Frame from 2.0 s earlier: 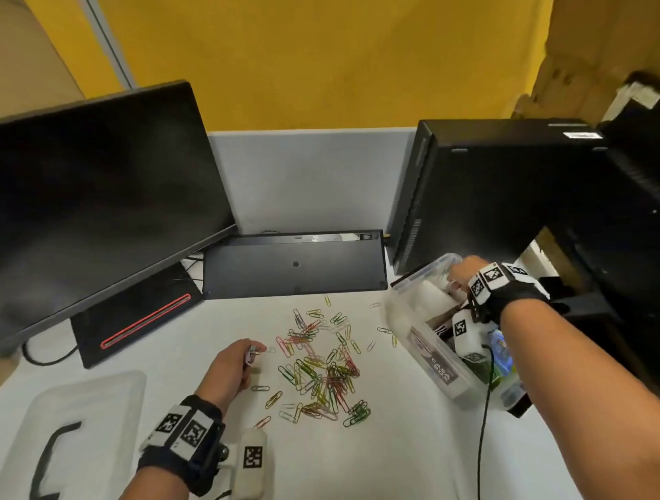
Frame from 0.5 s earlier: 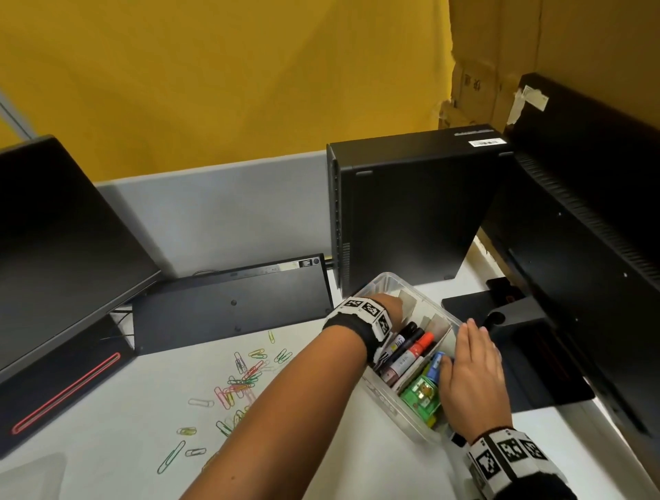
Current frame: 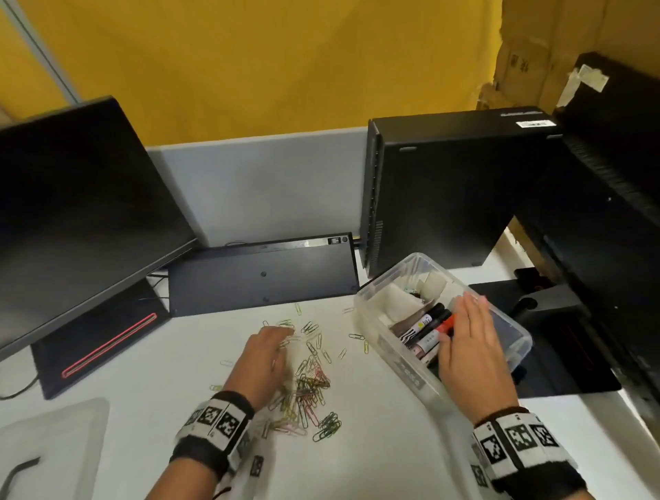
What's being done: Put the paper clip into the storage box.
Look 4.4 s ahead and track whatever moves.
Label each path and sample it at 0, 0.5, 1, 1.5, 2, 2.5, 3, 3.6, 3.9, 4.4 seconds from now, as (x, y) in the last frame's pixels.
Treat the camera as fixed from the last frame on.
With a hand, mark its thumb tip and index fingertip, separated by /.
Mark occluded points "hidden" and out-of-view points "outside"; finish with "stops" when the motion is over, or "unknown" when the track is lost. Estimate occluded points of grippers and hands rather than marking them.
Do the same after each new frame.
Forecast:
pile of colored paper clips: (307, 387) (307, 387) (257, 388) (268, 380) (273, 385) (264, 396) (278, 407) (283, 404) (297, 410) (297, 410)
left hand: (286, 346)/(298, 328) (193, 410)/(196, 389) (230, 382)/(238, 354) (246, 392)/(263, 343) (261, 348)/(276, 310) (242, 389)/(252, 355) (272, 386)/(279, 362) (264, 379)/(270, 375) (255, 377)/(258, 375) (246, 387)/(248, 380)
right hand: (444, 334)/(460, 298) (336, 362)/(348, 333) (321, 368)/(322, 344) (311, 358)/(319, 327) (302, 336)/(294, 302) (304, 385)/(301, 359) (301, 399)/(296, 371) (311, 373)/(303, 375) (320, 350)/(312, 345) (390, 292)/(392, 293)

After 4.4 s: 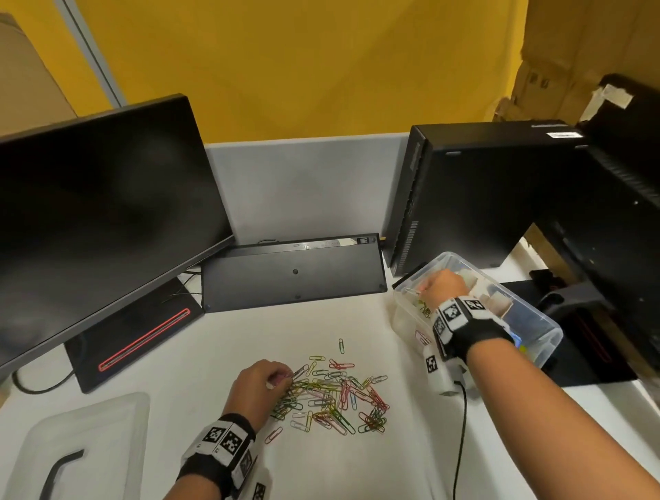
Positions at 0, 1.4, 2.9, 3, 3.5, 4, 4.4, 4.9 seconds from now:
clear plastic storage box: (474, 322) (439, 313) stops
left hand: (290, 379)/(292, 373) (394, 324)/(399, 316) (295, 416)/(296, 413) (293, 397)/(296, 396) (287, 389)/(293, 381) (296, 398)/(302, 388) (338, 375)/(345, 364) (399, 324)/(402, 316)
right hand: (425, 288)/(425, 290) (470, 316)/(492, 282) (369, 402)/(360, 390) (369, 395)/(360, 387) (398, 312)/(387, 298) (392, 315)/(388, 320) (482, 332)/(489, 311) (485, 336)/(487, 317)

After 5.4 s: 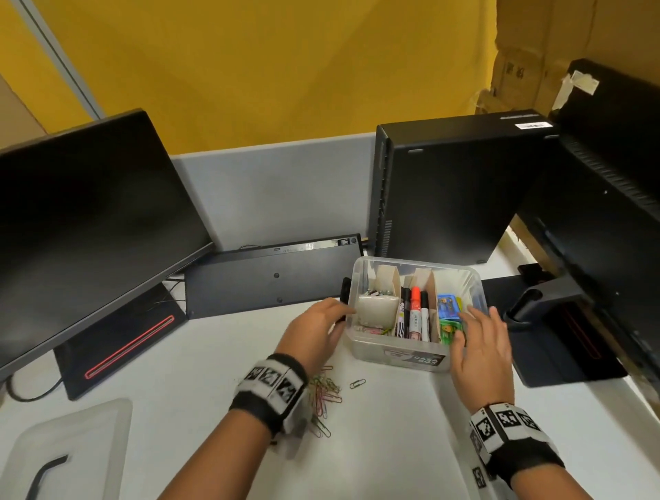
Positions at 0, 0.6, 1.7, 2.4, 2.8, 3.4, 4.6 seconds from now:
pile of colored paper clips: (322, 397) (322, 397) (307, 389) (300, 387) stops
left hand: (349, 321)/(359, 309) (287, 434)/(259, 375) (290, 388)/(291, 384) (279, 381)/(278, 372) (281, 384)/(283, 376) (373, 325)/(378, 315) (257, 436)/(256, 404)
right hand: (460, 334)/(461, 316) (308, 424)/(341, 359) (324, 390)/(317, 380) (380, 318)/(367, 310) (376, 310)/(366, 305) (452, 340)/(448, 325) (353, 422)/(345, 412)

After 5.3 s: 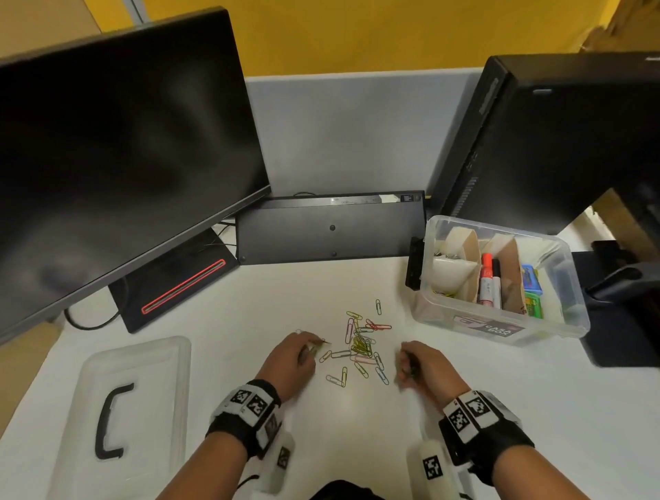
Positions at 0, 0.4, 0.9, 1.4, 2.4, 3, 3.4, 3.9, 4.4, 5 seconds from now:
left hand: (310, 352)/(321, 344) (305, 346)/(307, 348) (326, 349)/(327, 346) (318, 339)/(320, 341) (343, 371)/(339, 369) (299, 331)/(309, 320) (303, 328)/(302, 321) (307, 335)/(301, 336) (320, 332)/(325, 329) (335, 356)/(329, 357)
right hand: (401, 351)/(403, 363) (368, 367)/(378, 355) (380, 356)/(377, 350) (383, 338)/(380, 352) (402, 338)/(394, 353) (389, 375)/(389, 369) (385, 380)/(388, 380) (398, 325)/(390, 331) (380, 331)/(381, 324) (440, 266)/(441, 274)

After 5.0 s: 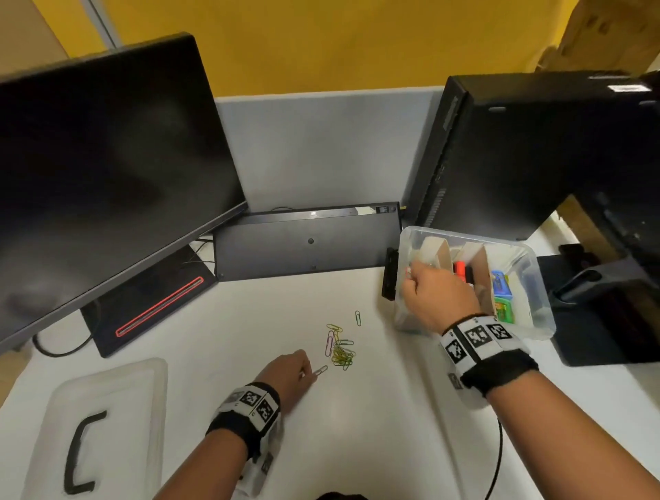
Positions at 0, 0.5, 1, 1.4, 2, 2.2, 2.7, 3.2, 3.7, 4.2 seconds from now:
left hand: (316, 370)/(309, 372) (326, 354)/(319, 358) (425, 284)/(421, 274) (437, 290)/(435, 287) (327, 333)/(313, 329) (347, 330)/(324, 321) (336, 335)/(337, 332) (322, 317)/(325, 322) (302, 322)/(309, 321) (335, 348)/(327, 342)
right hand: (412, 276)/(414, 284) (418, 274)/(411, 276) (506, 302)/(525, 276) (503, 302)/(524, 276) (363, 362)/(373, 341) (328, 364)/(349, 333) (349, 352)/(346, 337) (364, 339)/(359, 336) (365, 338)/(364, 345) (363, 346)/(359, 339)

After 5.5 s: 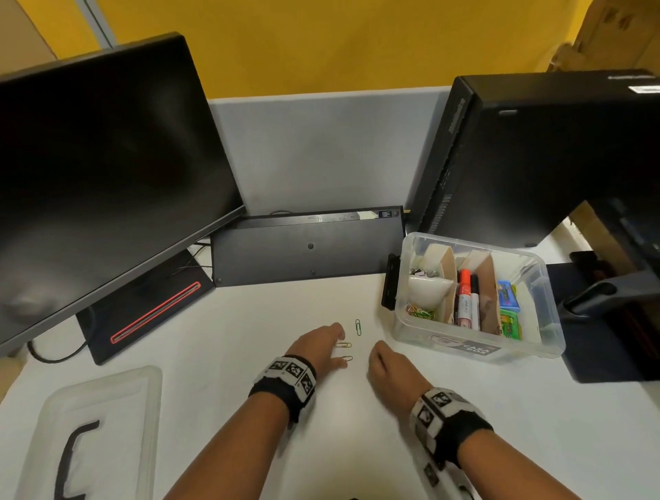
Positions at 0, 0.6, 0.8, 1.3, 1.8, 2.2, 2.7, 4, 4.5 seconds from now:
green paper clip: (358, 327) (357, 324) (353, 327) (364, 339) (374, 360) (384, 363) hidden hidden hidden
yellow paper clip: (345, 359) (345, 359) (345, 359) (345, 359) (327, 377) (338, 382) (335, 374) hidden hidden
left hand: (346, 357)/(340, 339) (332, 362)/(329, 362) (314, 366)/(311, 367) (309, 338)/(309, 348) (311, 358)/(319, 364) (329, 370)/(324, 367) (322, 362)/(322, 365) (424, 300)/(417, 297) (434, 309)/(430, 302)
right hand: (370, 359)/(372, 370) (361, 332)/(364, 319) (363, 329)/(365, 315) (373, 345)/(371, 337) (381, 353)/(382, 362) (392, 358)/(390, 366) (435, 283)/(431, 282) (513, 301)/(529, 280) (509, 303)/(519, 283)

